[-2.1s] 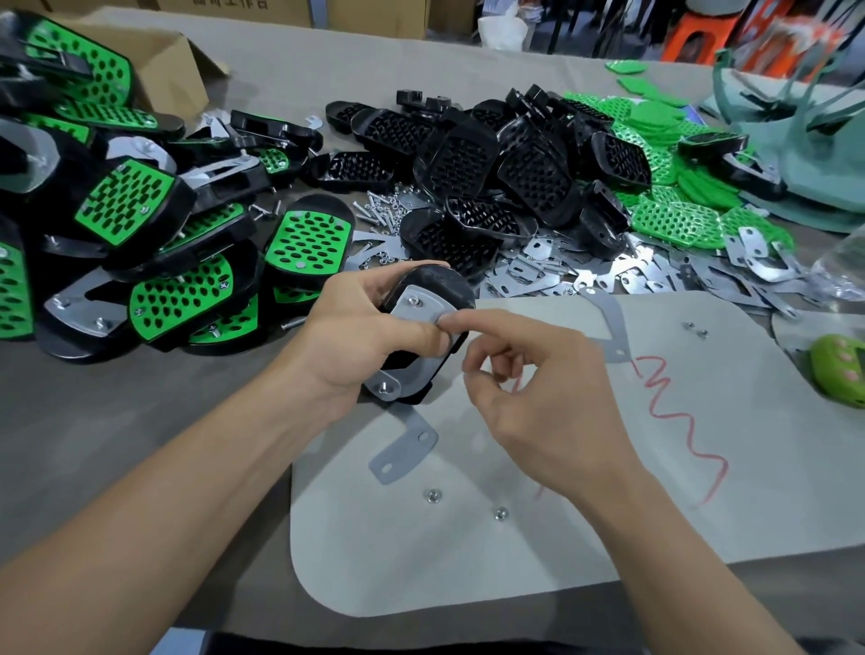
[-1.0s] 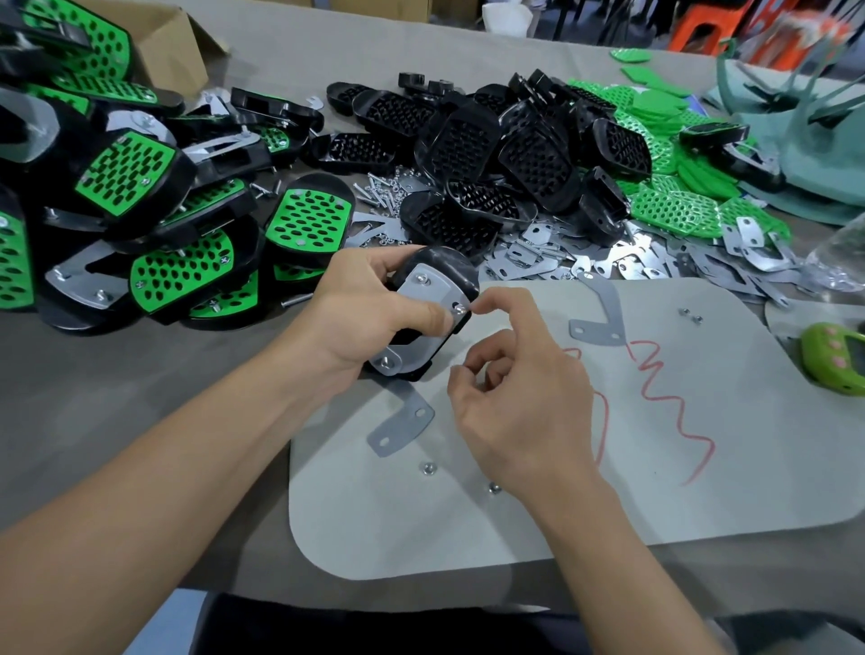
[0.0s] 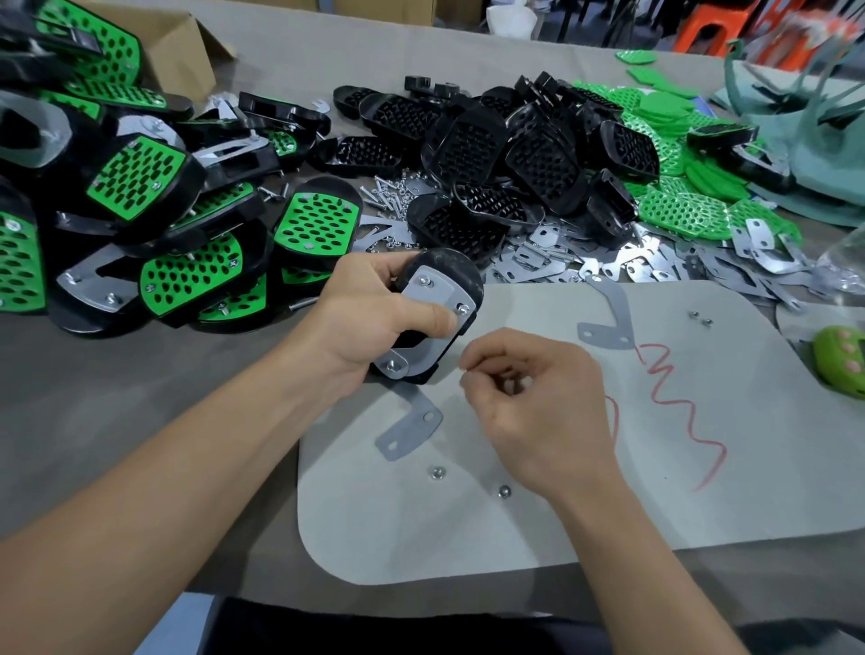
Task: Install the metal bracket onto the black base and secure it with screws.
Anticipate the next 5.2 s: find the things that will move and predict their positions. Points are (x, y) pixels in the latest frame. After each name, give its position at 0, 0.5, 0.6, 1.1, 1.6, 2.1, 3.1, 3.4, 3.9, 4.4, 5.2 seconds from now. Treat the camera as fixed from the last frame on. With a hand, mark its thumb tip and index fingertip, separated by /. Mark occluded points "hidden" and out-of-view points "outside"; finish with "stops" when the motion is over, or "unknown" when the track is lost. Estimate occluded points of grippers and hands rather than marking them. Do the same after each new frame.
black and green pedal with metal bracket: (428, 315) (430, 315) (430, 316) (420, 304) (406, 267) (416, 270) (504, 314) (508, 325) (506, 330) (515, 331) (514, 330)
small silver nut: (707, 323) (707, 323) (707, 323) (707, 323) (707, 323) (707, 323) hidden hidden (598, 372) hidden hidden
left hand: (453, 334)/(464, 290) (463, 338)/(468, 288) (463, 340)/(469, 292) (454, 309)/(449, 270) (429, 292)/(428, 240) (440, 274)/(437, 226) (516, 321)/(528, 275) (517, 329)/(526, 249) (476, 350)/(512, 285) (491, 367)/(511, 347) (495, 366)/(500, 354)
right hand: (480, 370)/(463, 367) (493, 310)/(487, 321) (505, 307)/(484, 328) (489, 302)/(469, 306) (460, 277)/(453, 278) (452, 272)/(444, 289) (685, 319)/(655, 307) (699, 364)/(671, 317) (629, 382)/(579, 342) (581, 339)/(549, 324) (601, 367)/(592, 356)

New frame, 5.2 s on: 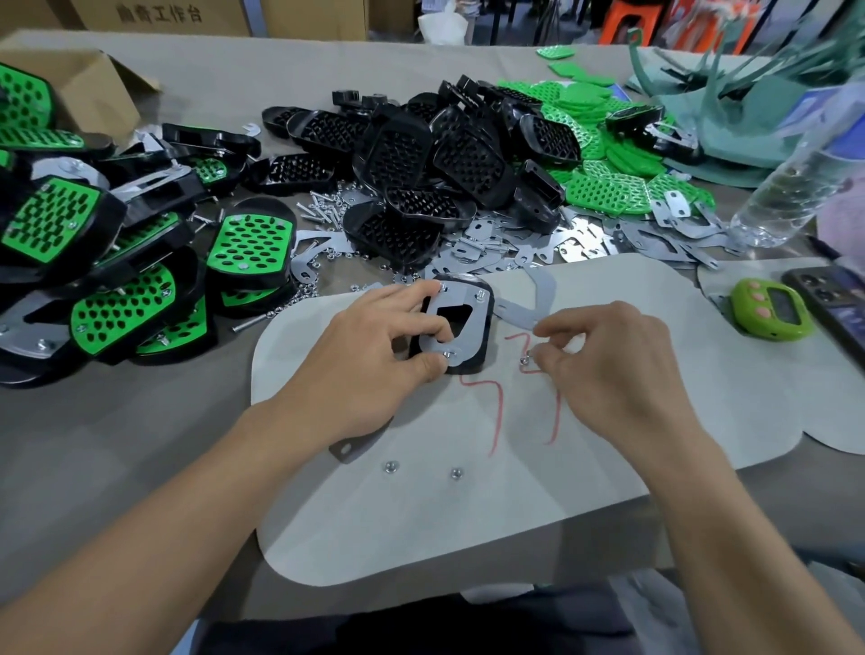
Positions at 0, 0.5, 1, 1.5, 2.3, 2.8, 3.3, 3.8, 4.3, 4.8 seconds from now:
small silver nut: (524, 361) (471, 341) (443, 344) (442, 344) (447, 346) (456, 352) stops
left hand: (442, 359)/(444, 347) (443, 358)/(444, 340) (446, 360)/(444, 338) (434, 366)/(446, 335) (445, 359)/(435, 282) stops
right hand: (541, 346)/(531, 336) (477, 343)/(474, 353) (446, 342)/(441, 344) (450, 339)/(451, 351) (454, 343)/(469, 358) (486, 356)/(445, 347) (495, 370)/(463, 356) (488, 367)/(465, 355) (459, 376)/(445, 345) (469, 361)/(453, 347)

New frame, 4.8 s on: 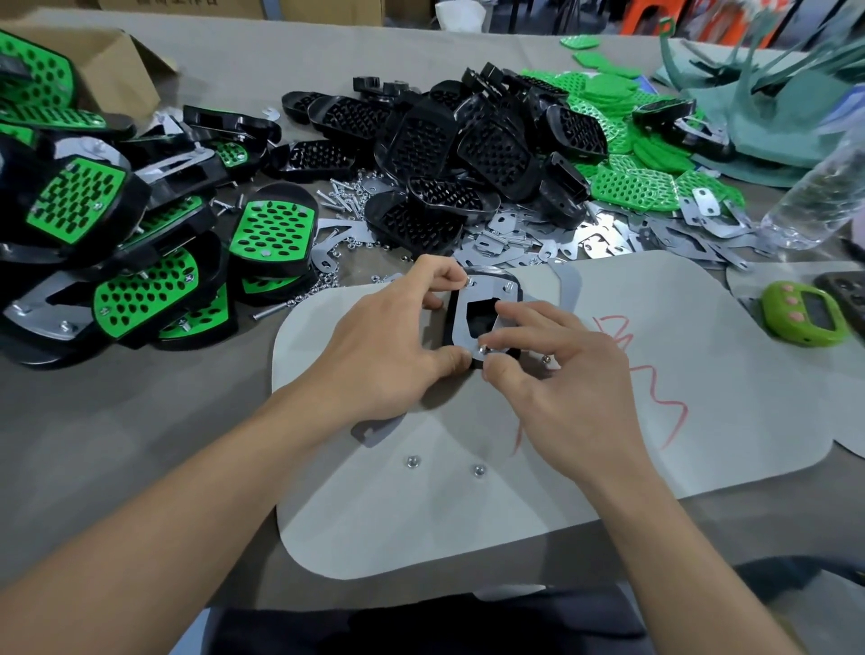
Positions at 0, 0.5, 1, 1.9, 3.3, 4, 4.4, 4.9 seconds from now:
left hand: (469, 356)/(462, 279) (472, 357)/(462, 280) (475, 358)/(464, 281) (473, 359)/(463, 282) (468, 353)/(467, 283) (477, 357)/(467, 283) (477, 271)/(474, 272) (472, 271)/(470, 283)
right hand: (493, 357)/(478, 343) (512, 320)/(511, 359) (548, 347)/(520, 352) (487, 350)/(478, 350) (525, 370)/(481, 341) (500, 331)/(498, 333) (510, 286)/(510, 291) (517, 280)/(511, 290)

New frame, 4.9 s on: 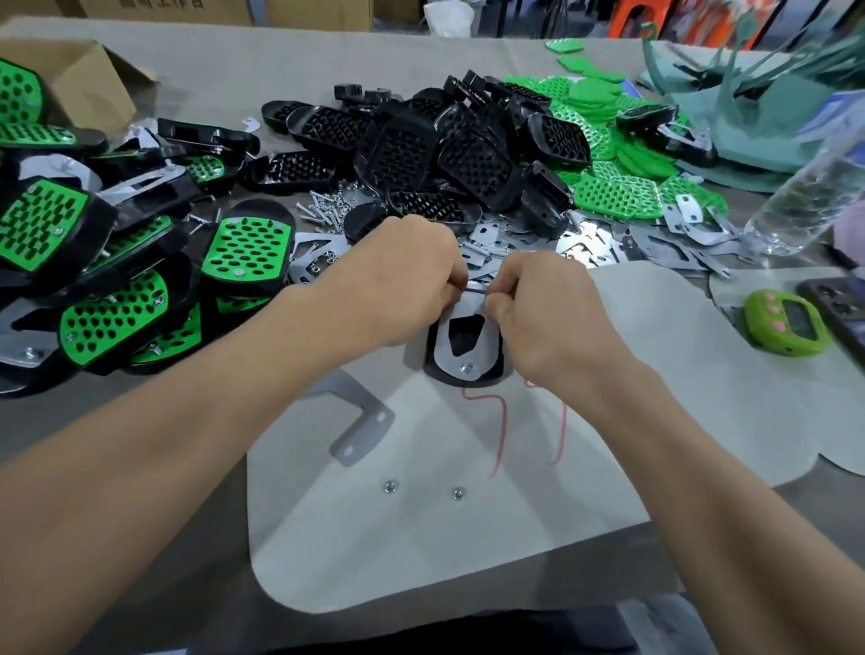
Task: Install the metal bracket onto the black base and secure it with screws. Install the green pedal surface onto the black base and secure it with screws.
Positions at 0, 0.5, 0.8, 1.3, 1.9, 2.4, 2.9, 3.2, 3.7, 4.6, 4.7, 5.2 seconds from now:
black and green pedal with metal bracket: (466, 335) (467, 318) (448, 293) (447, 293) (196, 161) (94, 159) (83, 169) stops
black perforated pedal base: (432, 209) (432, 209) (432, 209) (432, 209) (432, 209) (432, 209) (424, 223) (464, 223) (485, 262) (389, 249) (401, 258) (409, 237)
green perforated pedal surface: (616, 197) (616, 197) (616, 197) (616, 197) (616, 197) (616, 197) (616, 197) (616, 197) (594, 189) (413, 232) (420, 225) (457, 196)
left hand: (451, 286)/(450, 298) (428, 295)/(444, 257) (456, 281)/(444, 218) (425, 294)/(433, 246) (171, 130)/(161, 89) (170, 138)/(156, 139) (392, 233)/(410, 184) (453, 216)/(463, 184) (475, 243)/(480, 221) (340, 191)/(383, 194) (350, 192)/(392, 193) (353, 202)/(389, 197)
right hand: (497, 294)/(491, 304) (473, 308)/(485, 290) (480, 272)/(429, 274) (481, 289)/(442, 289) (237, 170)/(230, 173) (293, 212)/(254, 202) (456, 232)/(418, 179) (462, 269)/(436, 169) (621, 215)/(609, 169) (434, 203)/(413, 204) (434, 198)/(426, 200) (476, 183)/(455, 181)

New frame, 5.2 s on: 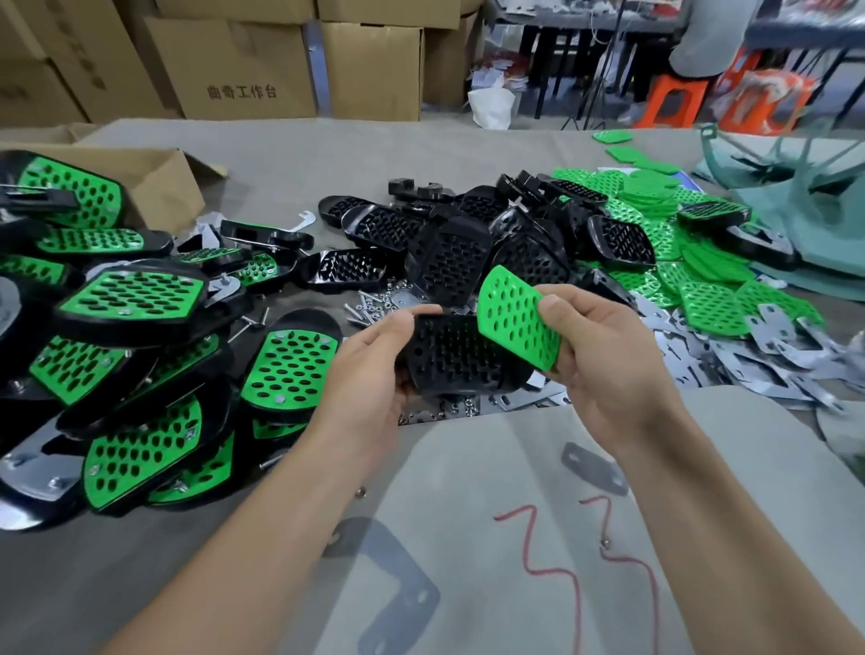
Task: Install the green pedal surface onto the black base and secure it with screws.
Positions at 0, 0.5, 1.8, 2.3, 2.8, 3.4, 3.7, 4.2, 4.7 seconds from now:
black perforated pedal base: (462, 355) (468, 358) (488, 346) (495, 350) (486, 345) (474, 343) (464, 362) (468, 346) (480, 347)
green perforated pedal surface: (518, 317) (469, 364) (472, 345) (480, 350) (478, 345) (465, 360) (485, 335) (475, 346) (482, 346)
left hand: (405, 318)/(443, 314) (426, 312)/(459, 315) (443, 354)/(458, 309) (451, 357)/(464, 312) (451, 349)/(456, 306) (426, 331)/(440, 306) (419, 323)/(433, 310) (425, 321)/(434, 306) (436, 321)/(453, 307)
right hand: (539, 303)/(516, 302) (486, 352)/(495, 340) (528, 331)/(500, 317) (526, 328)/(495, 316) (499, 363)/(510, 302) (504, 357)/(510, 341) (526, 340)/(541, 321) (506, 345)/(512, 313) (505, 346)/(524, 321)

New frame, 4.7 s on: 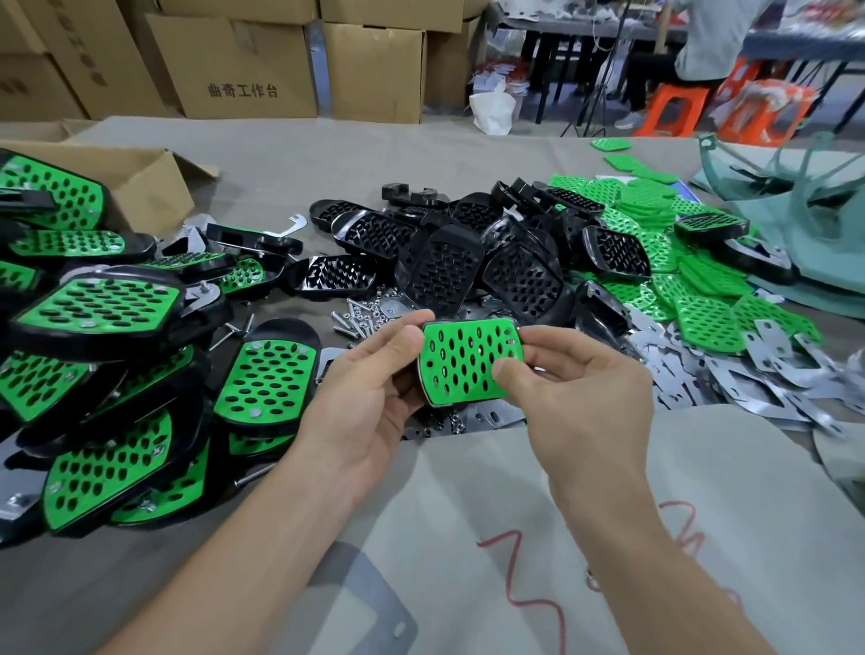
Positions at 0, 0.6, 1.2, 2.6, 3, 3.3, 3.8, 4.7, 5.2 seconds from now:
black perforated pedal base: (466, 362) (473, 370) (477, 389) (472, 376) (467, 387) (463, 396) (473, 375) (471, 360) (469, 356)
green perforated pedal surface: (469, 361) (459, 371) (463, 392) (459, 393) (456, 405) (452, 422) (467, 391) (469, 375) (466, 368)
left hand: (421, 335)/(440, 321) (429, 374)/(433, 330) (455, 362)/(458, 346) (455, 355)/(474, 327) (454, 362)/(471, 345) (455, 344)/(460, 365) (461, 389)/(477, 342) (458, 429)/(465, 335) (467, 427)/(468, 331)
right hand: (493, 361)/(512, 336) (482, 374)/(488, 326) (480, 379)/(470, 372) (491, 381)/(472, 340) (472, 374)/(462, 350) (459, 386)/(452, 361) (484, 388)/(477, 344) (476, 431)/(469, 358) (462, 437)/(462, 356)

